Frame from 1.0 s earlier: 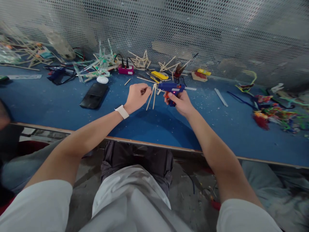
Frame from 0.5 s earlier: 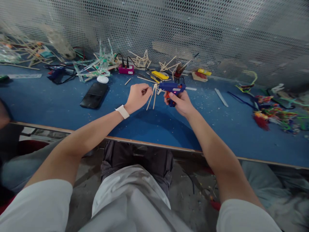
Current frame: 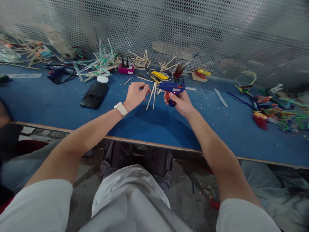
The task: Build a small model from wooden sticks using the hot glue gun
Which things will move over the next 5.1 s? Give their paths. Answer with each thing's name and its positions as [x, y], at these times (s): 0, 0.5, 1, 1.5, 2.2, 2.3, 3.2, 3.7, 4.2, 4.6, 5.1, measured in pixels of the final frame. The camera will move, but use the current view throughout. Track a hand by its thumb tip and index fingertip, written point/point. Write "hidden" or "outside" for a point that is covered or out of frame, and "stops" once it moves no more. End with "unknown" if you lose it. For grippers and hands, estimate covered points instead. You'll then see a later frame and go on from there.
blue hot glue gun: [170, 88] [171, 90] [172, 87] [181, 84] [187, 87] [188, 87] [186, 88] stops
left hand: [146, 87]/[147, 93] [143, 73]/[146, 79] [151, 87]/[155, 95] [160, 88]/[156, 96] [162, 91]/[156, 99] [163, 93]/[157, 99] [160, 95]/[154, 101] stops
right hand: [168, 93]/[166, 95] [166, 94]/[165, 96] [169, 91]/[165, 95] [175, 85]/[172, 93] [187, 86]/[179, 92] [189, 86]/[180, 90] [187, 88]/[181, 93] [185, 88]/[179, 94] [185, 88]/[181, 94] [185, 87]/[180, 92] [183, 85]/[181, 92]

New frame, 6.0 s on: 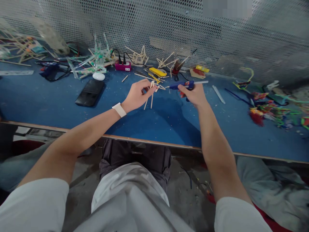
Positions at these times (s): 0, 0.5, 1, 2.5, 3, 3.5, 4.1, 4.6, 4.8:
blue hot glue gun: [182, 86] [184, 93] stops
V-shaped wooden stick piece: [150, 94] [151, 95] [152, 95] [154, 107] [159, 107] [153, 91] [151, 92] [157, 92] [158, 94]
left hand: [157, 86]/[156, 91] [158, 87]/[156, 92] [159, 88]/[157, 94] [165, 102]/[161, 106] [162, 108]/[161, 110] [154, 88]/[147, 97] [154, 89]/[147, 97] [157, 95]/[151, 101] [159, 96]/[152, 102]
right hand: [178, 84]/[181, 89] [178, 93]/[181, 90] [192, 76]/[193, 79] [169, 85]/[168, 88] [210, 65]/[205, 74] [230, 68]/[215, 79] [239, 69]/[241, 59] [158, 95]/[156, 92] [161, 92]/[160, 93]

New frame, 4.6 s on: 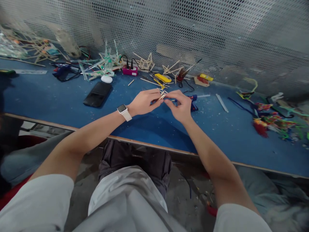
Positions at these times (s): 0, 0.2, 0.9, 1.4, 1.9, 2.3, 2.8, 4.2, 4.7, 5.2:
V-shaped wooden stick piece: [162, 97] [163, 100] [170, 121] [172, 136] [172, 137] [172, 139] [173, 137] [164, 109] [161, 110] [170, 134]
left hand: [162, 100]/[156, 105] [164, 101]/[157, 107] [169, 120]/[167, 119] [173, 131]/[168, 129] [172, 132]/[167, 131] [171, 132]/[166, 132] [174, 133]/[169, 130] [170, 108]/[170, 110] [171, 103]/[167, 109] [180, 133]/[176, 138]
right hand: [163, 100]/[161, 97] [166, 98]/[165, 99] [169, 100]/[162, 101] [164, 112]/[158, 110] [163, 118]/[156, 113] [168, 122]/[152, 114] [199, 93]/[183, 100] [184, 101]/[183, 101] [166, 107]/[166, 102] [159, 112]/[157, 108]

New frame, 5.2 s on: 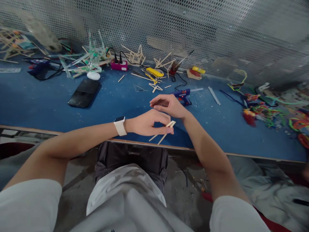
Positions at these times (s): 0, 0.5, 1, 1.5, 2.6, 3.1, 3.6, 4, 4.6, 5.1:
V-shaped wooden stick piece: [164, 132] [164, 168] [159, 175] [144, 167] [127, 167] [127, 170] [131, 168] stops
left hand: [173, 131]/[170, 136] [177, 168]/[172, 173] [169, 175]/[165, 179] [151, 167]/[149, 173] [131, 161]/[134, 165] [133, 164]/[135, 168] [134, 167]/[136, 170] [135, 169]/[137, 171] stops
right hand: [152, 109]/[150, 105] [149, 116]/[147, 112] [150, 117]/[148, 114] [152, 129]/[149, 126] [136, 150]/[134, 144] [129, 153]/[127, 153] [131, 148]/[131, 145] [134, 157]/[135, 156] [136, 160]/[135, 153] [132, 151]/[135, 151]

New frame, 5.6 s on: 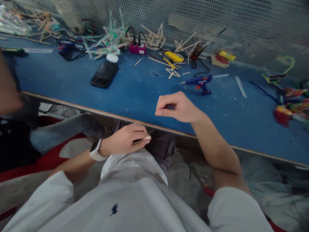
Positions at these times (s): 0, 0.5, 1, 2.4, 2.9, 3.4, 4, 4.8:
V-shaped wooden stick piece: [146, 139] [153, 123] [154, 96] [155, 71] [157, 72] [158, 73] [164, 79] [167, 81]
left hand: [149, 140]/[148, 143] [157, 125]/[151, 129] [166, 91]/[161, 96] [162, 59]/[157, 67] [166, 61]/[160, 70] [167, 64]/[162, 73] [172, 72]/[163, 81] [173, 75]/[165, 81]
right hand: [154, 117]/[157, 116] [198, 85]/[194, 92] [251, 47]/[245, 54] unknown

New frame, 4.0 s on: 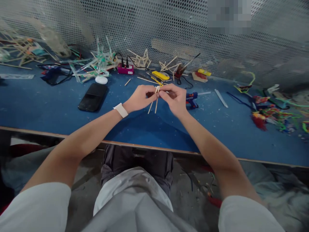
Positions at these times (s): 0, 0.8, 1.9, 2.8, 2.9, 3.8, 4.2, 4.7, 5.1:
left hand: [162, 93]/[154, 101] [163, 97]/[157, 101] [160, 98]/[163, 81] [162, 98]/[168, 79] [162, 98]/[168, 78] [157, 96]/[161, 86] [160, 93]/[160, 89] [161, 94]/[160, 92] [159, 97]/[159, 96]
right hand: [158, 93]/[158, 91] [159, 93]/[160, 95] [160, 94]/[160, 97] [160, 94]/[160, 96] [160, 94]/[160, 97] [161, 93]/[160, 94] [159, 93]/[163, 84] stops

